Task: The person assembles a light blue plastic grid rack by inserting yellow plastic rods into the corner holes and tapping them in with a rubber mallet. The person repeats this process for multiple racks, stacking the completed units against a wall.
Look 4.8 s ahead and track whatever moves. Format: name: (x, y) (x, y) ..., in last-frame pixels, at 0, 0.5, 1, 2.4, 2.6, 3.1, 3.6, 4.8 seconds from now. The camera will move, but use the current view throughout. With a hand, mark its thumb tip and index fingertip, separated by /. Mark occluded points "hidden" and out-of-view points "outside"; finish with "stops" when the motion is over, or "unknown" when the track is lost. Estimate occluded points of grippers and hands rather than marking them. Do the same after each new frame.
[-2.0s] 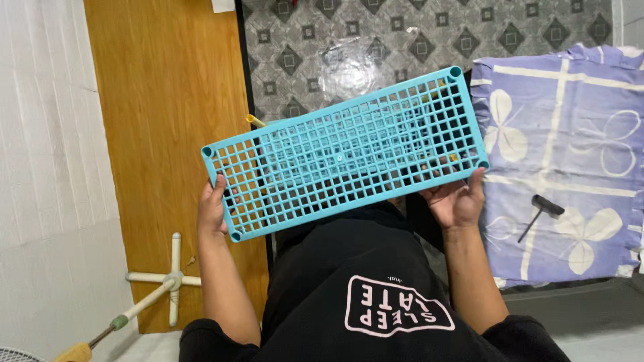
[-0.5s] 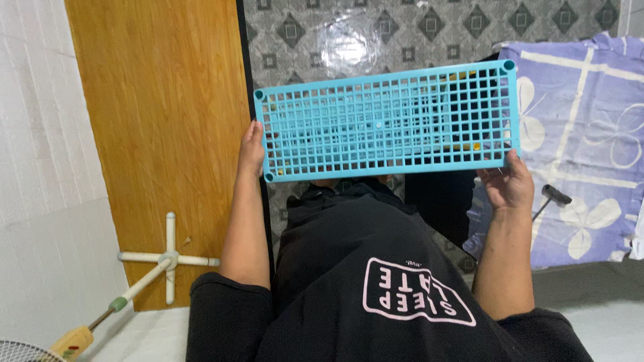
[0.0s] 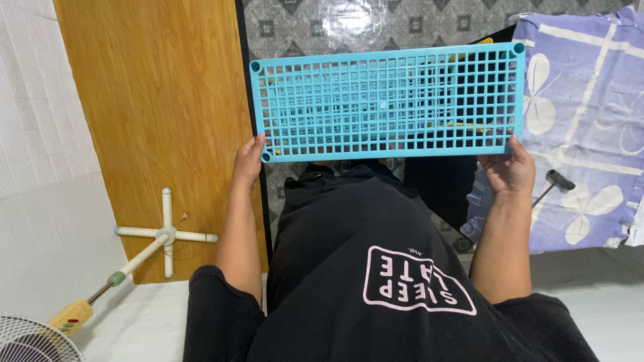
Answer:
light blue plastic grid rack: (385, 105) (383, 101) (383, 101) (380, 98) (379, 97) (398, 100) (398, 99) (390, 99)
left hand: (260, 133)/(272, 137) (270, 144)/(268, 154) (270, 150)/(273, 154) (274, 152)/(269, 158) (271, 152)/(267, 157) (357, 124)/(347, 91) (485, 136)/(504, 115) (277, 176)/(265, 164)
right hand: (516, 135)/(503, 130) (512, 123)/(501, 121) (504, 126)/(498, 122) (502, 131)/(489, 122) (501, 125)/(483, 119) (487, 140)/(488, 120) (477, 136)/(478, 125) (521, 112)/(524, 102)

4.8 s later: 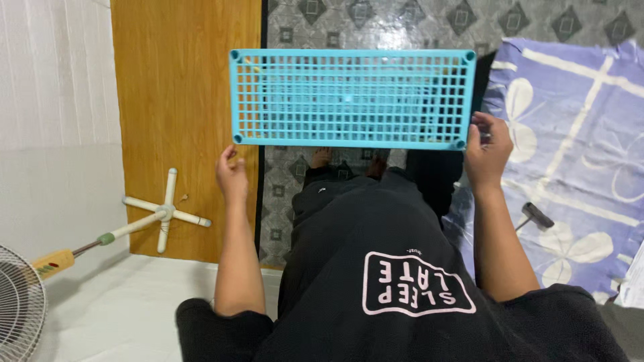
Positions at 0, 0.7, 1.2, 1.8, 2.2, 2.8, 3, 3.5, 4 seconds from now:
light blue plastic grid rack: (349, 99) (335, 96) (345, 96) (345, 96) (345, 95) (352, 97) (357, 100) (362, 101) (351, 107)
left hand: (242, 160)/(233, 147) (244, 141)/(242, 135) (242, 131)/(246, 120) (246, 114)/(237, 99) (267, 127)/(256, 96) (346, 143)/(347, 113) (371, 141)/(370, 110) (373, 137)/(367, 106) (380, 129)/(361, 98)
right hand: (473, 127)/(476, 117) (319, 147)/(309, 123) (324, 156)/(311, 127) (339, 158)/(339, 131) (370, 169)/(377, 142) (485, 217)/(503, 216) (508, 240)/(518, 247) (510, 239)/(513, 245) (517, 231)/(508, 233)

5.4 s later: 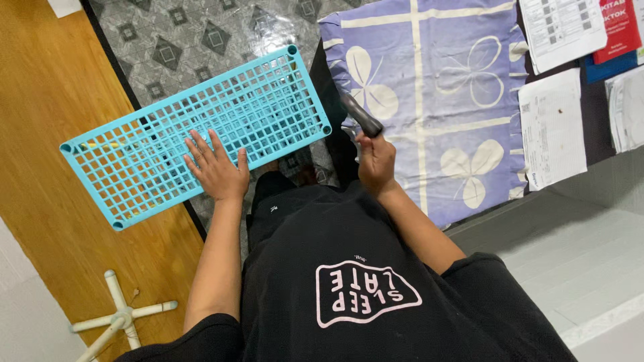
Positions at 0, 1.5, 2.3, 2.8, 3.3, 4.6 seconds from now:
small black mallet: (362, 119) (350, 134) (344, 128) (342, 124) (340, 118) (233, 64)
left hand: (243, 148)/(209, 129) (242, 148)/(212, 129) (243, 150)/(213, 130) (243, 148)/(213, 129) (243, 148)/(213, 129) (189, 160)/(148, 152)
right hand: (363, 138)/(358, 142) (359, 147)/(357, 150) (358, 146)/(353, 148) (355, 142)/(354, 149) (353, 133)/(355, 141) (248, 84)/(255, 89)

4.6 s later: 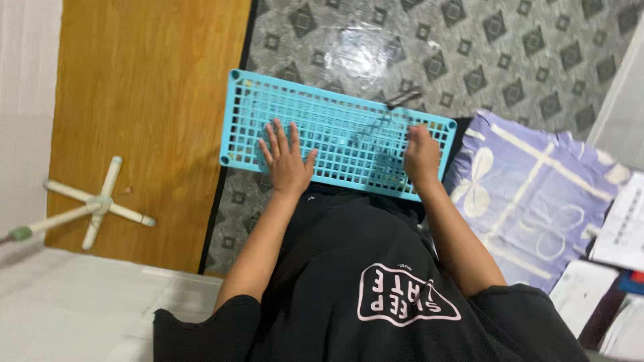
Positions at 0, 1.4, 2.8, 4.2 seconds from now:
light blue plastic grid rack: (335, 136) (326, 141) stops
small black mallet: (406, 104) (242, 67) (218, 136) (232, 144)
left hand: (318, 150)/(295, 123) (304, 150)/(283, 122) (310, 154)/(296, 131) (312, 158)/(297, 134)
right hand: (412, 131)/(411, 136) (263, 82)/(272, 85) (244, 147)/(253, 143) (253, 155)/(254, 149)

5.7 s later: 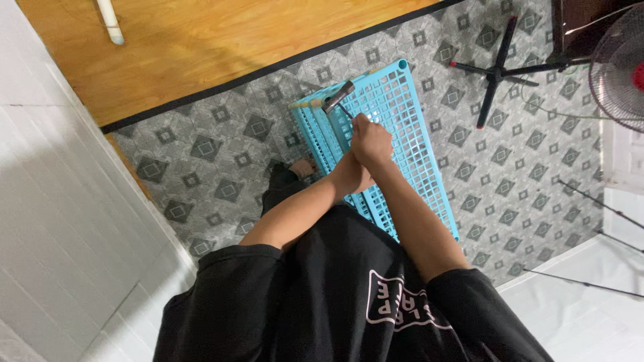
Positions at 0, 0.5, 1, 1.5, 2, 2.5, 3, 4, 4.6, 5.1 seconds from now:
light blue plastic grid rack: (390, 169) (397, 164) (400, 175) (401, 172) (400, 172) (399, 177) (435, 151) (361, 303) (217, 350) (108, 327)
small black mallet: (341, 102) (370, 115) (407, 271) (389, 298) (372, 335) stops
left hand: (381, 172)/(384, 158) (373, 172)/(390, 146) (381, 175)/(396, 146) (376, 172)/(393, 141) (290, 199)/(305, 180) (366, 177)/(397, 190) (470, 142)/(486, 164) (368, 291)/(357, 333) (240, 338)/outside (163, 319)/(164, 314)
right hand: (356, 125)/(359, 125) (380, 149)/(383, 148) (403, 285)/(396, 282) (375, 314)/(372, 309) (353, 338)/(354, 341) (268, 274)/(268, 272) (255, 287)/(256, 287) (250, 354)/(244, 352) outside/(69, 346) outside

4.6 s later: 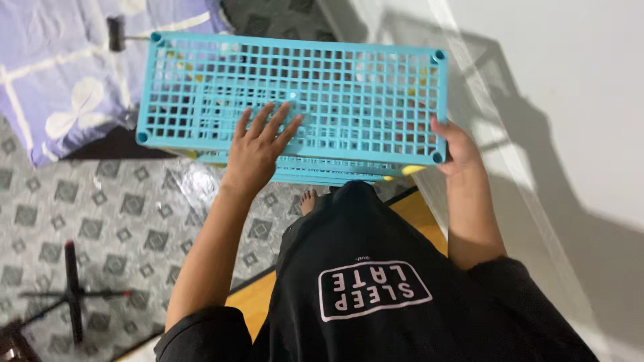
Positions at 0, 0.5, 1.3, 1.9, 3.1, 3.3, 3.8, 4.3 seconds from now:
light blue plastic grid rack: (293, 99) (394, 106) (426, 131) (431, 137) (433, 148) (435, 153) (427, 145) (427, 145)
left hand: (264, 143)/(298, 115) (346, 124)/(349, 117) (413, 156)/(410, 147) (423, 168)/(420, 154) (419, 170)/(408, 155) (421, 174)/(410, 160) (359, 209)/(359, 200) (292, 228)/(297, 203)
right hand: (436, 121)/(416, 114) (451, 224)/(452, 200) (463, 224)/(466, 209) (479, 223)/(477, 212) (481, 225)/(475, 223) (483, 226)/(477, 225) (470, 235)/(491, 231) (422, 286)/(432, 264)

